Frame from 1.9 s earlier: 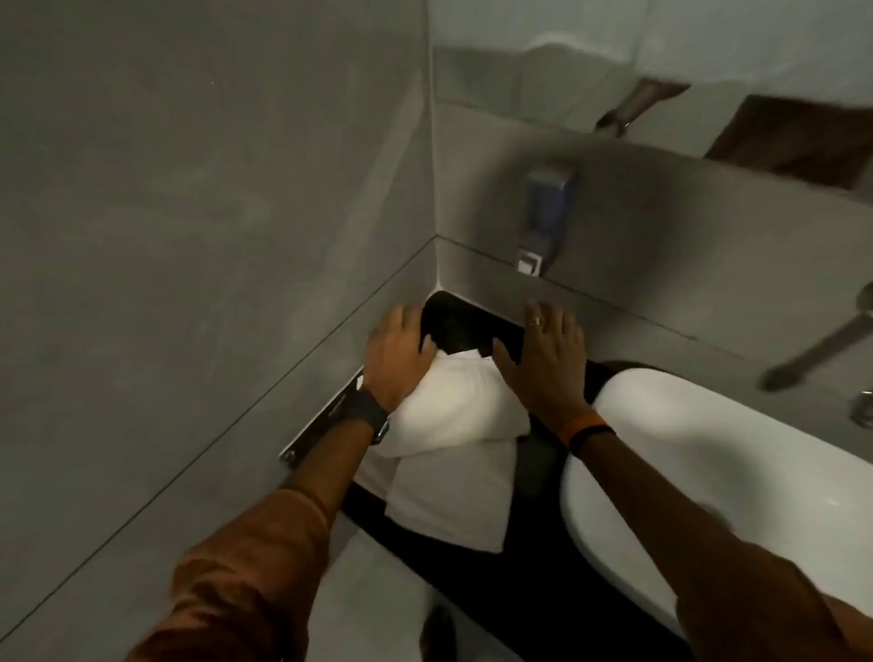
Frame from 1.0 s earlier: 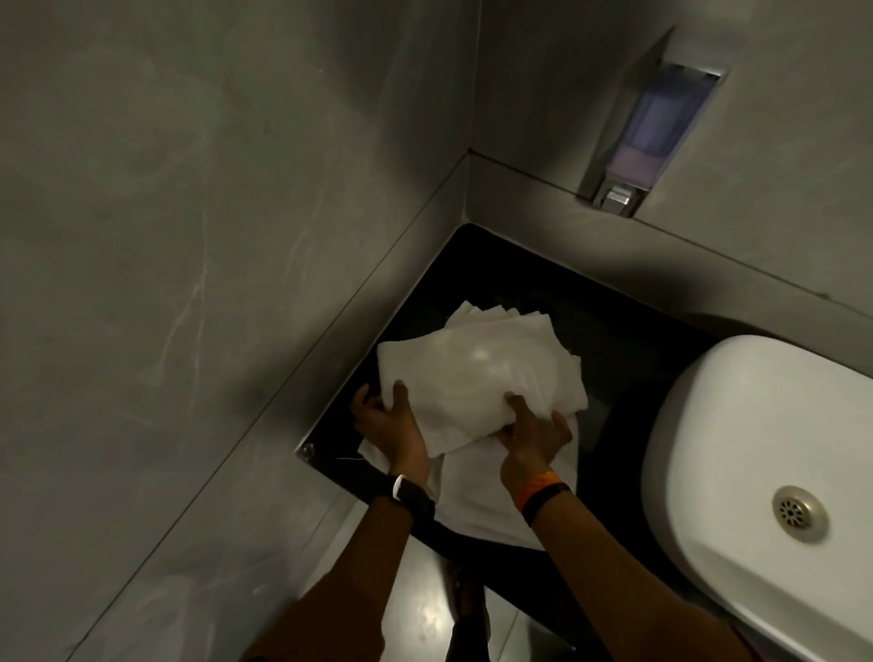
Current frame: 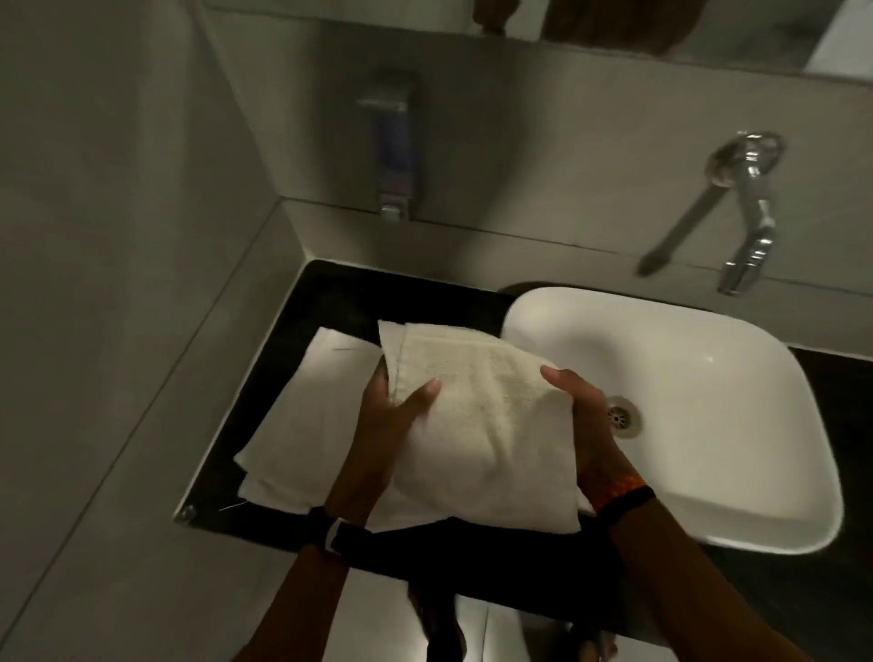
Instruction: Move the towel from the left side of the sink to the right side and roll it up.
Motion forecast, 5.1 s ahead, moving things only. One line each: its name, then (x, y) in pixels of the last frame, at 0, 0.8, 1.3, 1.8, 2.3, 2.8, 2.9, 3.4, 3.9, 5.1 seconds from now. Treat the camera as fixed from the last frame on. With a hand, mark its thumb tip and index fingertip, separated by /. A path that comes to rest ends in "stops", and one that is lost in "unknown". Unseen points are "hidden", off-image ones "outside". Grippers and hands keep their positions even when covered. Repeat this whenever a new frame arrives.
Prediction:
white hand towel: (484, 427) outside outside (865, 536) (867, 529) (857, 527) (855, 528) (850, 531) (856, 558) (865, 503)
left hand: (446, 382)/(421, 348) outside outside (869, 661)/outside outside outside outside/(866, 600) outside/(866, 565) outside/(871, 568) outside
right hand: (558, 375)/(534, 374) outside outside outside outside outside outside outside outside outside

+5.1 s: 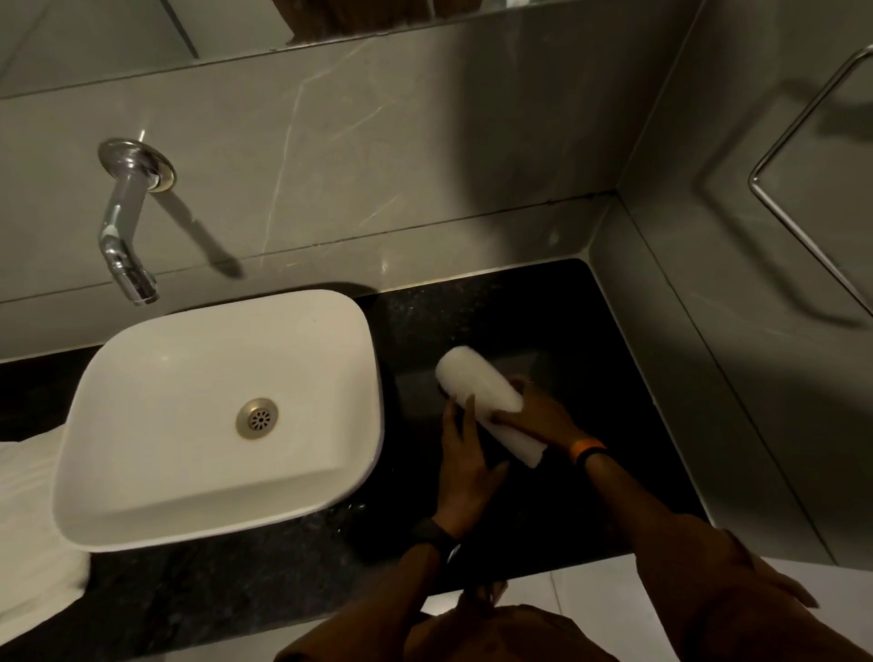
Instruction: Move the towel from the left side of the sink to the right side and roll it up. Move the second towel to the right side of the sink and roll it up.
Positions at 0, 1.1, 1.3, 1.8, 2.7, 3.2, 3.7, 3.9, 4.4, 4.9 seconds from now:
white hand towel: (490, 403) (587, 288) stops
white hand towel: (33, 539) (33, 539) (33, 539) (33, 539) outside (248, 439) (467, 439) (469, 435) (473, 427) (475, 437)
left hand: (512, 461)/(474, 398) (558, 335)/(553, 286) (481, 334)/(466, 286) (23, 456)/outside outside (204, 440)/(199, 383) (432, 459)/(431, 408) (451, 535)/(458, 481) (468, 541)/(469, 488) (465, 525)/(462, 493)
right hand: (478, 414)/(502, 381) (596, 342)/(603, 299) (487, 339)/(496, 288) (35, 469)/(20, 407) outside (263, 436)/(264, 383) (505, 462)/(511, 417) (506, 524)/(505, 473) (495, 484)/(495, 477) (488, 509)/(491, 479)

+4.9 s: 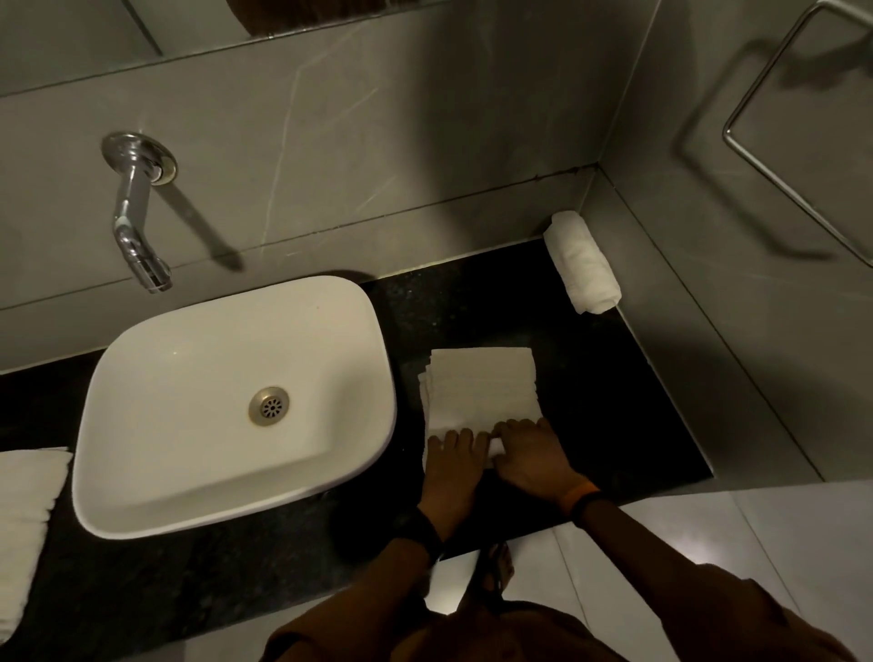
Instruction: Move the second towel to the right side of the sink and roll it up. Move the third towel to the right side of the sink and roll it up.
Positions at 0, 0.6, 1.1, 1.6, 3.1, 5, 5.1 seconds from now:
white hand towel: (482, 407) (482, 414) (483, 417) (487, 421) (540, 272) hidden (544, 274)
white hand towel: (25, 532) (25, 532) (25, 532) (25, 532) hidden (146, 464) (190, 443)
left hand: (480, 488)/(474, 459) (478, 466)/(474, 425) (480, 460)/(474, 418) (480, 443)/(478, 401) (530, 320)/(520, 264) outside (31, 466)/outside
right hand: (501, 469)/(501, 443) (497, 466)/(491, 425) (492, 457)/(489, 419) (482, 439)/(491, 402) (553, 318)/(557, 269) (58, 465)/(27, 428) (108, 446)/(74, 407)

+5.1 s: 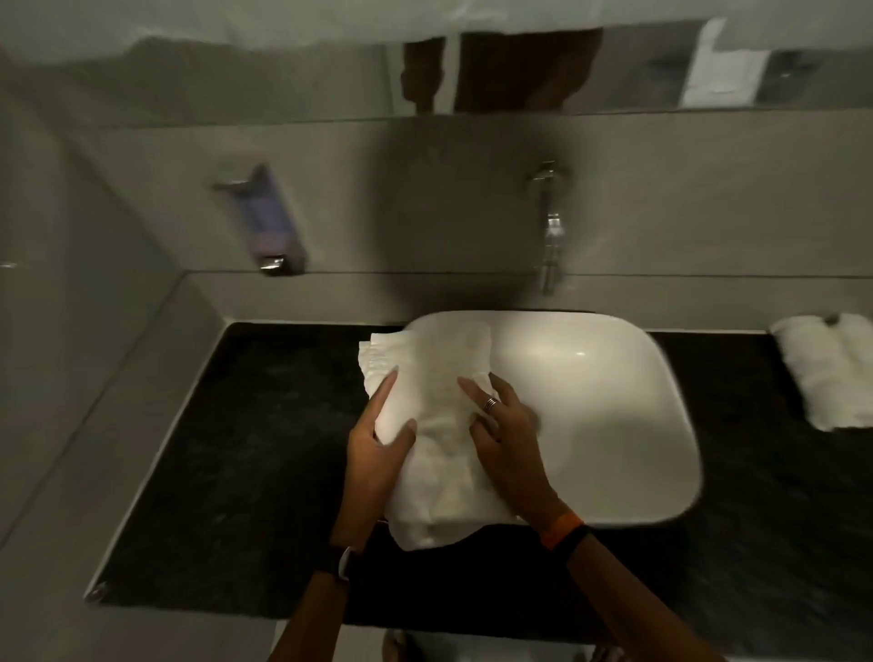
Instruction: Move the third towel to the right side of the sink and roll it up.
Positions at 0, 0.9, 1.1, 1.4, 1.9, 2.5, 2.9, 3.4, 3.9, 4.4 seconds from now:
white hand towel: (439, 434) (787, 508) (777, 499) (775, 489) (769, 497) (771, 510) (771, 513) (765, 502) (800, 440) (810, 370)
left hand: (420, 416)/(396, 375) (783, 579)/(763, 516) (776, 594)/(762, 572) (781, 602)/(774, 549) (763, 615)/(743, 549) (763, 565)/(747, 522) (777, 560)/(749, 502) (766, 517)/(744, 460) (839, 503)/(805, 429) (829, 421)/(801, 359)
right hand: (477, 420)/(462, 376) (841, 572)/(829, 524) (830, 636)/(810, 580) (816, 560)/(801, 547) (806, 569)/(794, 540) (790, 579)/(778, 526) (786, 559)/(770, 500) (776, 537)/(766, 476) (794, 464)/(813, 427) (820, 446)/(815, 375)

